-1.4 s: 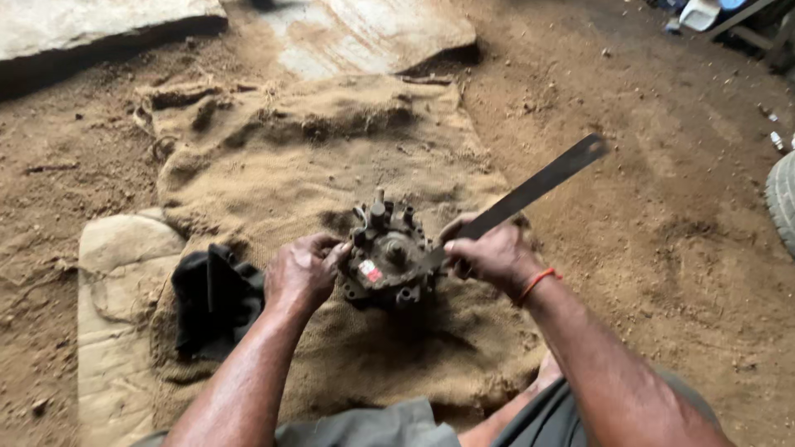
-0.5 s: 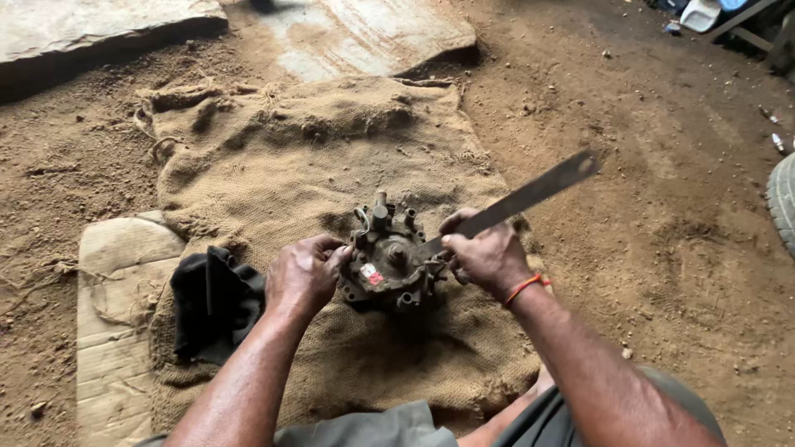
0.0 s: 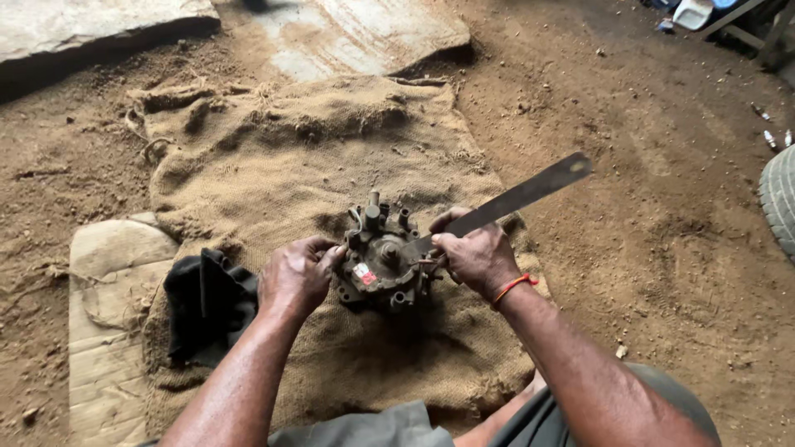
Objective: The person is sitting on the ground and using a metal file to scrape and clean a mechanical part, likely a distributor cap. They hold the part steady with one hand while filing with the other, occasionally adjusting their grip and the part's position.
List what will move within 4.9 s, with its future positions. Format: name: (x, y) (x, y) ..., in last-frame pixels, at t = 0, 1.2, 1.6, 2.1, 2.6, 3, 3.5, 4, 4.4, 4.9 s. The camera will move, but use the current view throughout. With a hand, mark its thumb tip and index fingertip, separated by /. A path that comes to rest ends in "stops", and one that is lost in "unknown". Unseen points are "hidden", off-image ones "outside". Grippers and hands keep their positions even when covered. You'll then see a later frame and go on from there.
long metal hacksaw blade: (502, 205) (511, 215) (512, 222) (499, 213) (491, 217) (510, 208) (513, 218) (500, 216) (510, 215) (506, 248)
right hand: (441, 244)/(433, 237) (434, 241)/(431, 234) (433, 235)/(432, 226) (431, 232)/(427, 226) (422, 236)/(418, 225) (437, 231)/(434, 228) (448, 242)/(444, 237) (441, 247)/(438, 239) (439, 243)/(435, 239) (441, 265)/(440, 261)

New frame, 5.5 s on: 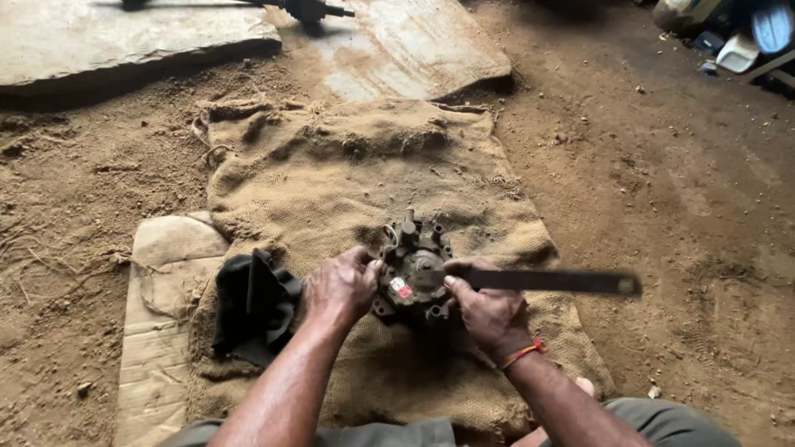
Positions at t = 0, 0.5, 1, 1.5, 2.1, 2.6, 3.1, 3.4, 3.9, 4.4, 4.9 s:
long metal hacksaw blade: (534, 281) (449, 370) (434, 368) (429, 365) (475, 302) (508, 257) (519, 244) (511, 245) (505, 233) (499, 237) (516, 259)
right hand: (454, 279)/(449, 269) (435, 322)/(409, 312) (426, 316)/(408, 299) (418, 311)/(402, 292) (436, 280)/(430, 273) (438, 258)/(440, 254) (444, 248)/(445, 244) (444, 249)/(441, 244) (442, 259)/(435, 253) (440, 281)/(433, 274) (447, 271)/(440, 264)

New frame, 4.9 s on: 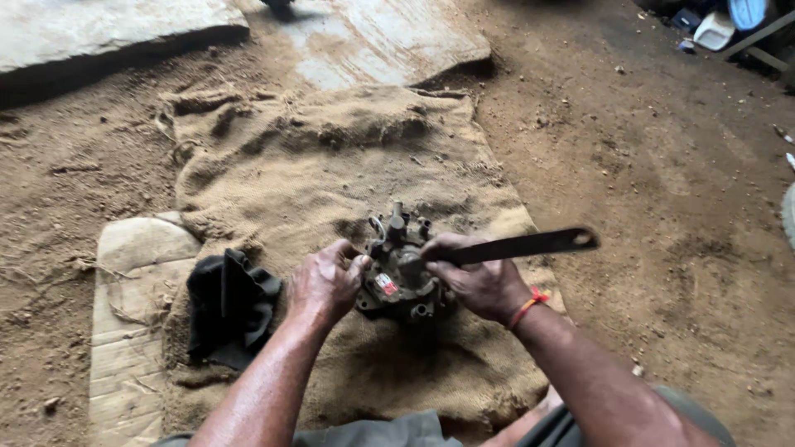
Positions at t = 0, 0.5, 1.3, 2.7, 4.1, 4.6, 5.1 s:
long metal hacksaw blade: (499, 250) (490, 257) (487, 250) (489, 245) (507, 256) (509, 252) (516, 247)
right hand: (429, 265)/(422, 258) (425, 261)/(419, 255) (426, 257)/(421, 253) (421, 263)/(413, 256) (453, 258)/(446, 257) (454, 262)/(444, 260) (458, 263)/(450, 259)

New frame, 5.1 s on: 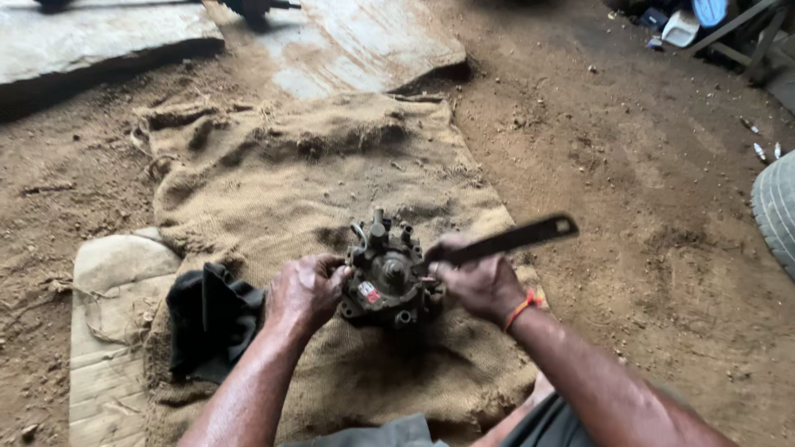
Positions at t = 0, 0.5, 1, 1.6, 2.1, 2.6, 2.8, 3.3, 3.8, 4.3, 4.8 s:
long metal hacksaw blade: (497, 243) (495, 234) (501, 220) (497, 203) (478, 206) (502, 205) (484, 202) (477, 214) (511, 206) (494, 213) (496, 220)
right hand: (440, 262)/(432, 259) (438, 264)/(431, 261) (446, 261)/(433, 261) (427, 248)/(435, 253) (419, 249)/(427, 260) (426, 245)/(425, 259) (423, 249)/(427, 267) (414, 247)/(417, 256) (422, 240)/(421, 258) (443, 267)/(435, 263) (436, 268)/(429, 264)

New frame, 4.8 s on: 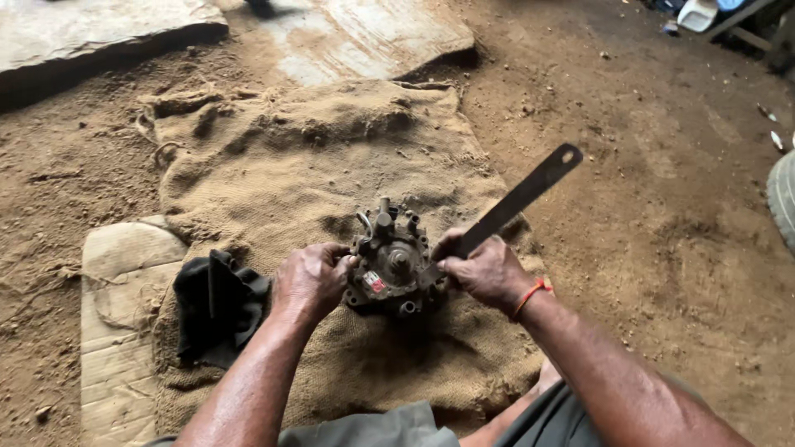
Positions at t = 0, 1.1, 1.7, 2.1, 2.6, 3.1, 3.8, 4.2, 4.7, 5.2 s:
long metal hacksaw blade: (503, 211) (500, 205) (492, 198) (494, 190) (503, 200) (501, 204) (488, 223) (486, 212) (485, 210) (582, 184)
grimy metal pump part with red label: (393, 263) (390, 258) (391, 260) (402, 262) (393, 264) (393, 265) (393, 267) (388, 265) (392, 264) (419, 267)
black cloth rag: (219, 309) (219, 309) (219, 309) (219, 309) (219, 309) (219, 309) (219, 309) (219, 309) (219, 309) (266, 310)
small thin dark metal tool: (211, 289) (211, 289) (211, 289) (211, 289) (211, 289) (211, 289) (211, 289) (211, 289) (211, 289) (319, 294)
left hand: (354, 258)/(347, 249) (351, 253)/(345, 248) (346, 259)/(340, 251) (361, 266)/(348, 275) (355, 264)/(341, 263) (356, 264)/(342, 266) (358, 263)/(343, 262) (358, 265)/(345, 256) (363, 265)/(349, 256) (252, 252)/(217, 255)
right hand: (442, 259)/(435, 255) (427, 257)/(420, 253) (426, 252)/(422, 245) (435, 245)/(431, 242) (431, 255)/(427, 254) (431, 258)/(427, 253) (420, 264)/(416, 260) (408, 258)/(405, 252) (409, 254)/(406, 250) (477, 197)/(472, 198)

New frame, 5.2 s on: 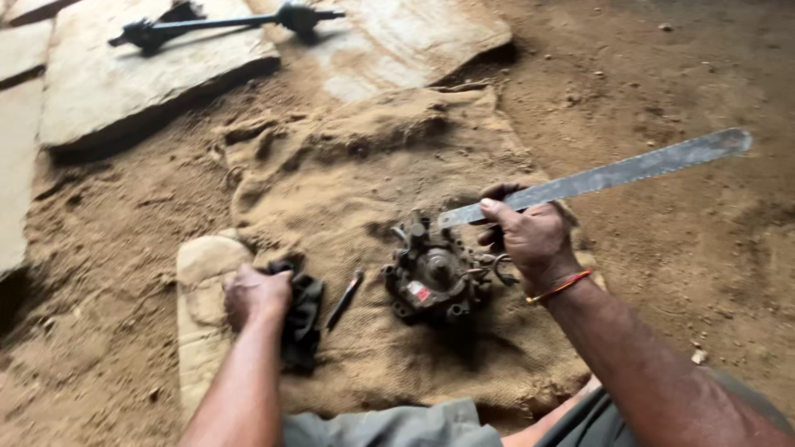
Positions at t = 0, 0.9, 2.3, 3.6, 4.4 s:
long metal hacksaw blade: (596, 178) (609, 173) (615, 165) (485, 215) (552, 183)
black cloth rag: (296, 317) (340, 328) (360, 307) (368, 300) (408, 292)
left hand: (282, 263)/(252, 268) (427, 323)/(431, 317) (334, 265)/(345, 277) (374, 285)/(378, 283) (413, 320)/(418, 312)
right hand: (486, 199)/(482, 200) (498, 192)/(498, 187) (500, 179)/(498, 174) (422, 268)/(418, 261) (449, 229)/(445, 222)

